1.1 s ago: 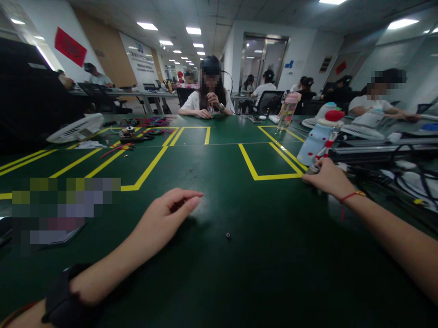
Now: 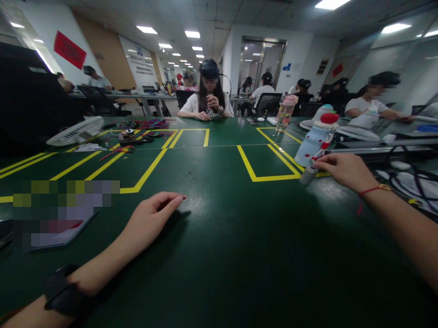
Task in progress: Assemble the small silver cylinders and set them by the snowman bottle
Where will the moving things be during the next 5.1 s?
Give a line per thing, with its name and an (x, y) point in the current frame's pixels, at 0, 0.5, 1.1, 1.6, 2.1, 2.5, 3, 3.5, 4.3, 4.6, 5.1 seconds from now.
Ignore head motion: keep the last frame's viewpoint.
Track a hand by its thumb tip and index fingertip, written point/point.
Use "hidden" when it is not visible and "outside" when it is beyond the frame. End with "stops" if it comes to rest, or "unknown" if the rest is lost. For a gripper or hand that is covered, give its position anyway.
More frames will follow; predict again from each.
small silver cylinder motor: (307, 176) (307, 176) (307, 176) (306, 177) (250, 203) (229, 219) (230, 220) (238, 220) (310, 173) stops
tiny dark metal gear: (313, 163) (311, 165) (311, 168) hidden hidden hidden (231, 214) (221, 219) (226, 229) (226, 229) (295, 159)
left hand: (185, 198)/(185, 199) (186, 199)/(186, 200) (185, 199)/(185, 200) (185, 200)/(186, 201) (187, 201)/(187, 202) (191, 202)/(191, 203) (230, 215)/(234, 213) (220, 219)/(222, 218) (178, 198)/(180, 200) (181, 198)/(183, 202) (183, 199)/(184, 203)
right hand: (316, 164)/(317, 166) (311, 165)/(314, 167) (311, 168)/(313, 169) (308, 177)/(310, 169) (257, 211)/(254, 198) (232, 236)/(227, 223) (228, 239)/(233, 206) (238, 234)/(232, 210) (303, 172)/(312, 165) (256, 200)/(252, 186) (294, 165)/(293, 159)

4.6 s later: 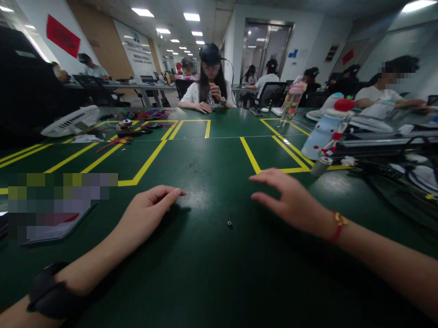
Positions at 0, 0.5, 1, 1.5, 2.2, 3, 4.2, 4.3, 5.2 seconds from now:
small silver cylinder motor: (320, 167) (320, 167) (320, 167) (320, 167) (320, 167) (318, 168) (235, 215) (239, 215) (319, 165)
tiny dark metal gear: (230, 223) (305, 149) (325, 156) (325, 157) (325, 157) hidden (231, 195) (224, 201) (229, 224)
left hand: (182, 191)/(184, 195) (183, 192)/(184, 196) (183, 193)/(184, 197) (183, 193)/(184, 197) (183, 193)/(184, 197) (183, 194)/(184, 197) (227, 198)/(230, 198) (223, 206)/(226, 204) (182, 195)/(184, 195)
right hand: (262, 194)/(257, 179) (305, 156)/(303, 150) (328, 154)/(327, 150) (325, 159)/(326, 150) (327, 157)/(330, 157) (323, 167)/(325, 156) (238, 235)/(232, 202) (242, 233)/(234, 207) (305, 165)/(318, 156)

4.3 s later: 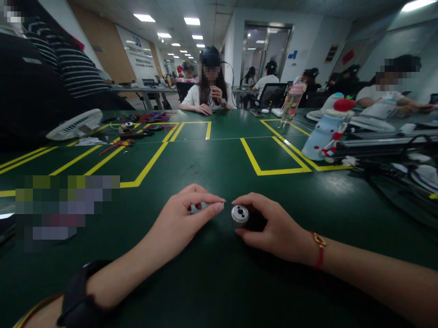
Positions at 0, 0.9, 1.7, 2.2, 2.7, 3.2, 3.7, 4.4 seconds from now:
small silver cylinder motor: (240, 216) (320, 166) (320, 169) (320, 169) (320, 169) (319, 168) (244, 203) (236, 216)
tiny dark metal gear: (224, 202) (230, 225) (321, 155) (325, 155) (325, 158) hidden hidden (232, 198)
left hand: (223, 206)/(226, 205) (183, 196)/(185, 197) (187, 198)/(187, 201) (187, 198)/(187, 201) (186, 199)/(187, 201) (187, 199)/(188, 201) (188, 199)/(188, 202) (230, 202)/(232, 201)
right hand: (243, 233)/(234, 208) (306, 166)/(319, 157) (321, 155)/(322, 156) (327, 158)/(329, 157) (324, 160)/(330, 160) (325, 169)/(326, 160) (255, 209)/(251, 195) (239, 234)/(232, 208)

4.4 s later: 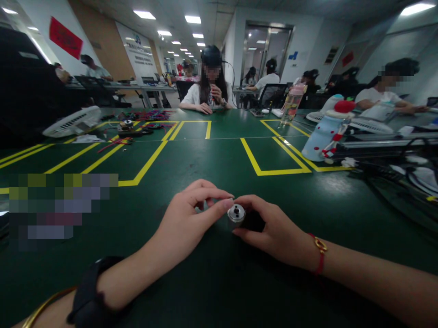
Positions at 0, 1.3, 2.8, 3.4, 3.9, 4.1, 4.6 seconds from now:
small silver cylinder motor: (236, 216) (333, 169) (333, 169) (333, 169) (333, 169) (333, 169) (277, 173)
tiny dark metal gear: (233, 198) (228, 228) (338, 157) (338, 158) (338, 158) (331, 162) (307, 176)
left hand: (231, 202)/(233, 201) (186, 188)/(187, 189) (188, 191)/(190, 194) stops
right hand: (239, 234)/(233, 208) (255, 199)/(250, 183) (338, 162)/(342, 159) (338, 162)/(341, 158) (339, 161)/(341, 159) (341, 163)/(339, 160) (284, 181)/(284, 163)

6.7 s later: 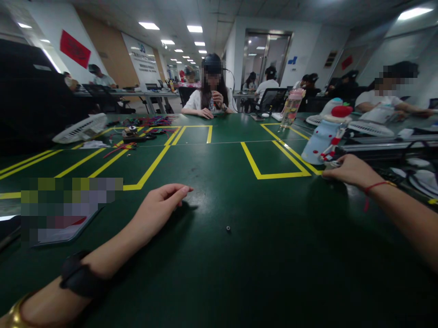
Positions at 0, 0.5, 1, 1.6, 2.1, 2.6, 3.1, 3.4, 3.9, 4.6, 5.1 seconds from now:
small silver cylinder motor: (330, 169) (330, 172) (330, 172) (330, 172) (330, 172) (307, 170) (234, 220) (234, 220) (241, 216) (328, 170) (329, 172)
tiny dark metal gear: (228, 230) (231, 230) (335, 161) (333, 161) (334, 162) (297, 182) (234, 216) (235, 213) (230, 223) (229, 227) (232, 232)
left hand: (191, 188)/(192, 191) (194, 191)/(194, 194) (194, 191)/(194, 195) (194, 192)/(194, 195) (194, 191)/(194, 195) (194, 191)/(194, 194) (213, 202)/(220, 200) (232, 212)/(240, 213) (228, 222)/(230, 224) (196, 191)/(199, 192) (199, 194)/(200, 196)
right hand: (321, 171)/(335, 166) (235, 231)/(230, 235) (337, 160)/(342, 161) (332, 161)/(337, 161) (334, 162)/(339, 161) (311, 169)/(312, 160) (240, 236)/(237, 205) (236, 237)/(229, 211) (243, 229)/(238, 208) (320, 170)/(334, 167) (234, 239)/(227, 235)

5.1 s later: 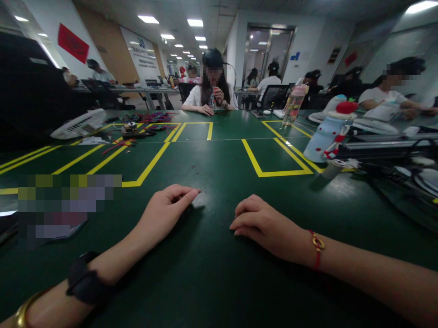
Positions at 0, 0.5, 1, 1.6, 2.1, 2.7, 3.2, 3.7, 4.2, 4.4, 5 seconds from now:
small silver cylinder motor: (332, 170) (332, 170) (332, 170) (330, 171) (252, 199) (236, 220) (245, 216) (263, 188) (334, 172) stops
tiny dark metal gear: (232, 231) (336, 157) (335, 160) hidden hidden (237, 213) (229, 213) (231, 226) (231, 226) (231, 226) (335, 156)
left hand: (199, 192)/(200, 194) (199, 192)/(200, 195) (198, 192)/(199, 195) (198, 193)/(199, 196) (200, 192)/(200, 195) (234, 211)/(239, 212) (225, 212)/(229, 213) (213, 202)/(216, 202) (197, 191)/(198, 195) stops
right hand: (235, 238)/(227, 233) (336, 155)/(340, 156) (334, 160)/(341, 159) (332, 163)/(340, 164) (260, 207)/(254, 188) (237, 238)/(233, 206) (246, 230)/(245, 209) (267, 199)/(266, 179) (308, 166)/(324, 155) (259, 206)/(251, 191) (335, 159)/(333, 155)

